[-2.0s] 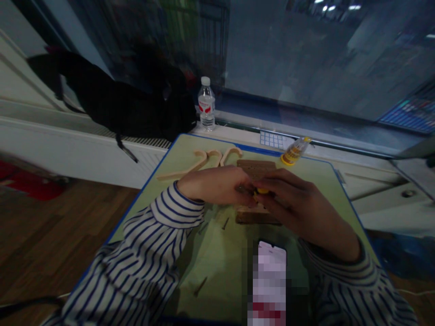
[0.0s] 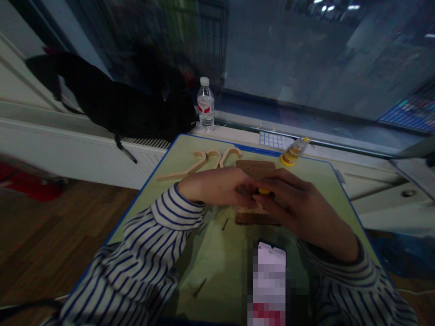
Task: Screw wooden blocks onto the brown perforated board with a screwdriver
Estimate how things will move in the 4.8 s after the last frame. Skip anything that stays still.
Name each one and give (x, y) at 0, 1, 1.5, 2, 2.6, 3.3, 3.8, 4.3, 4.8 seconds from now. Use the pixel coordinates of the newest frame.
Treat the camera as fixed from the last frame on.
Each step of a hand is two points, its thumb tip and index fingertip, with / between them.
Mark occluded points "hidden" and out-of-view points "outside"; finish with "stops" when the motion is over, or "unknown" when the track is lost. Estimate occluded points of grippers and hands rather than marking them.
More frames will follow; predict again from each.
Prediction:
left hand: (257, 204)/(263, 204) (264, 205)/(269, 200) (263, 204)/(275, 203) (262, 205)/(267, 203) (262, 204)/(272, 208) (253, 201)/(262, 206) (259, 205)/(267, 204) (255, 203)/(264, 206) (256, 203)/(268, 203)

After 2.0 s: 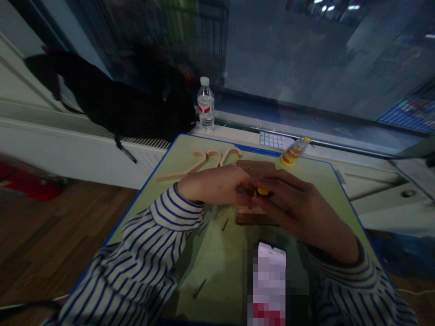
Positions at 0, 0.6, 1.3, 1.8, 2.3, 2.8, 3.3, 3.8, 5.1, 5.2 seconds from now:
left hand: (263, 206)/(267, 204) (262, 205)/(272, 209) (253, 202)/(263, 206) (259, 206)/(267, 205) (256, 204)/(264, 207) (256, 204)/(268, 204) (253, 201)/(260, 207) (260, 204)/(271, 205) unknown

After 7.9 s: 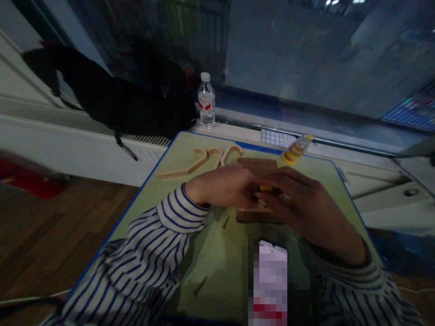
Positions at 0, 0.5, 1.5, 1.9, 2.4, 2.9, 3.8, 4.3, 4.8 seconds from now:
left hand: (261, 204)/(263, 201) (264, 205)/(268, 201) (258, 201)/(258, 201) (258, 203)/(262, 203) (261, 203)/(266, 202) (257, 203)/(257, 204) (262, 205)/(259, 194) (260, 203)/(256, 192) (260, 201)/(259, 187)
right hand: (263, 196)/(254, 183) (267, 198)/(252, 184) (266, 196)/(255, 187) (262, 195)/(256, 185) (266, 196)/(252, 184) (265, 194)/(259, 184) (262, 193)/(257, 185) (262, 193)/(252, 181) (258, 189)/(254, 182)

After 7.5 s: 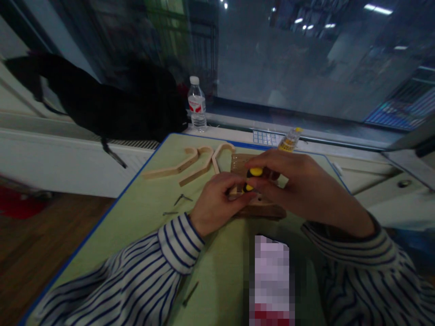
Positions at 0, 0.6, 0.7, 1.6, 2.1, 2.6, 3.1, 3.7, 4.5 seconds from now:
left hand: (255, 194)/(252, 186) (253, 195)/(250, 186) (253, 195)/(251, 186) (239, 207)/(240, 182) (237, 206)/(242, 185) (237, 207)/(241, 185) (236, 208)/(242, 185) (238, 207)/(241, 187) (247, 195)/(247, 179)
right hand: (251, 182)/(245, 172) (254, 180)/(242, 177) (253, 180)/(242, 176) (256, 181)/(249, 177) (258, 179)/(251, 177) (257, 180)/(249, 177) (255, 184)/(248, 179) (254, 186)/(247, 181) (244, 181)/(239, 178)

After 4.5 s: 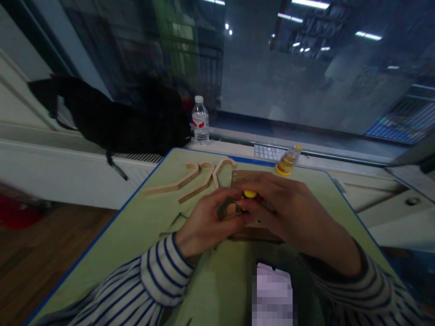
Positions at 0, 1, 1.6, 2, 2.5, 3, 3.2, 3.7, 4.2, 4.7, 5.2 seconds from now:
yellow and black screwdriver: (247, 198) (255, 199) (254, 199) (253, 195) (254, 196) (257, 198) (257, 197) (253, 198) (255, 200) (249, 199) (253, 200)
left hand: (248, 217)/(248, 199) (254, 212)/(255, 211) (255, 217)/(256, 208) (252, 212)/(254, 211) (253, 215)/(249, 211) (251, 212)/(251, 216) (253, 217)/(250, 212) (250, 215)/(250, 215) (247, 217)/(254, 219) (250, 216)/(248, 217) (248, 218)/(247, 223)
right hand: (244, 204)/(240, 200) (257, 200)/(243, 197) (257, 203)/(235, 186) (250, 200)/(244, 193) (250, 204)/(242, 196) (252, 201)/(254, 196) (254, 201)/(255, 197) (255, 199)/(247, 201) (251, 204)/(253, 201) (250, 202)/(241, 202) (250, 203)/(251, 201)

